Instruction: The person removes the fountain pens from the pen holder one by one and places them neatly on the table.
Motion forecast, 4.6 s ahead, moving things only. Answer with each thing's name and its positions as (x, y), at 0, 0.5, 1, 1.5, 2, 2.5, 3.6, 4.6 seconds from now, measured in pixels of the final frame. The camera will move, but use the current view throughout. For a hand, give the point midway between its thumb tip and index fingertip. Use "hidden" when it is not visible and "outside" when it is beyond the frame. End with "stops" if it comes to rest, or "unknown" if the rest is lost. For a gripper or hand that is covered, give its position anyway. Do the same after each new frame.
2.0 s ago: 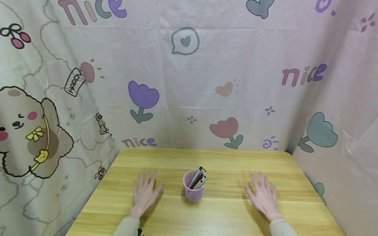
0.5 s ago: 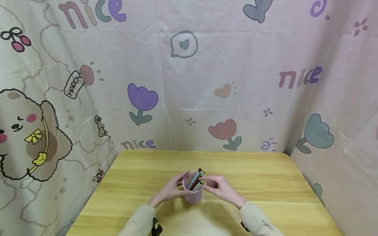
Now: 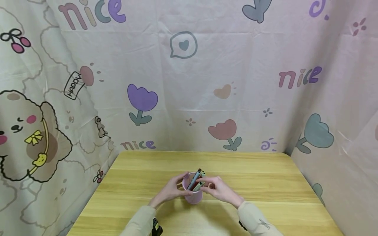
pale green fountain pen: hidden (198, 186) (201, 183) (206, 175) (220, 166) (222, 171) (227, 194) (223, 197)
right hand: (195, 188) (195, 188) (201, 180) (212, 168) (228, 157) (226, 166) (224, 184) (218, 188)

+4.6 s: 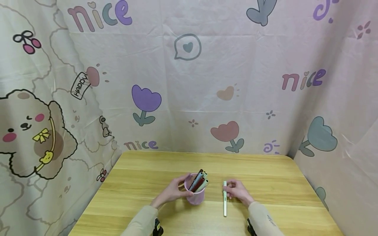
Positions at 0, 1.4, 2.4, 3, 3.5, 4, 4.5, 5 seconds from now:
right hand: (220, 190) (219, 189) (220, 189) (220, 186) (214, 184) (206, 185) (202, 186) (201, 186)

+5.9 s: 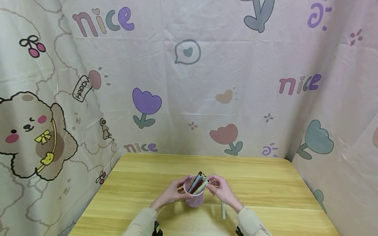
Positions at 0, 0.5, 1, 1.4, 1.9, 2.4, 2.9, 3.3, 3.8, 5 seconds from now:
pale green fountain pen: (201, 187) (204, 185) (211, 179) (220, 177) (226, 182) (233, 193) (233, 198) (232, 202) (231, 203) (228, 203)
right hand: (202, 187) (207, 181) (218, 175) (227, 170) (229, 173) (229, 181) (228, 187) (225, 191) stops

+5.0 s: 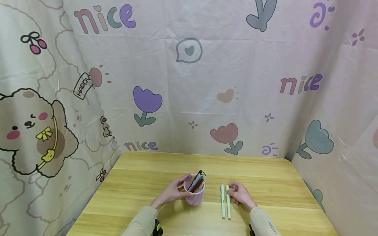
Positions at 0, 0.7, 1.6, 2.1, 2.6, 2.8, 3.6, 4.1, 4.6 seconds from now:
pale green fountain pen: (228, 202) (229, 203) (228, 203) (229, 204) (231, 209) stops
right hand: (225, 192) (224, 191) (224, 191) (225, 189) (222, 184) (219, 182) (207, 182) (200, 183) (197, 183)

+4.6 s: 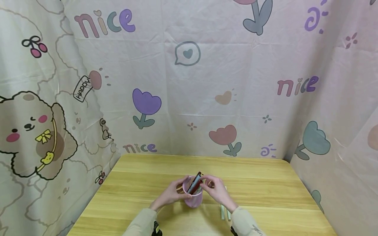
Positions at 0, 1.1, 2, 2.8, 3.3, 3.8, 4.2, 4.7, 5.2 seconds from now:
dark red fountain pen: (197, 187) (199, 187) (204, 183) (220, 183) (232, 193) (235, 200) (235, 203) (232, 203) (232, 205)
right hand: (196, 185) (198, 186) (209, 178) (227, 167) (230, 174) (231, 183) (229, 186) (227, 187) (230, 192)

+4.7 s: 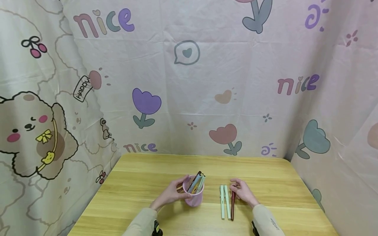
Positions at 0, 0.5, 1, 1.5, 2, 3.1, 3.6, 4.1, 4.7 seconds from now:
right hand: (227, 186) (231, 191) (230, 193) (229, 193) (228, 192) (228, 192) (229, 191) (218, 182) (200, 185)

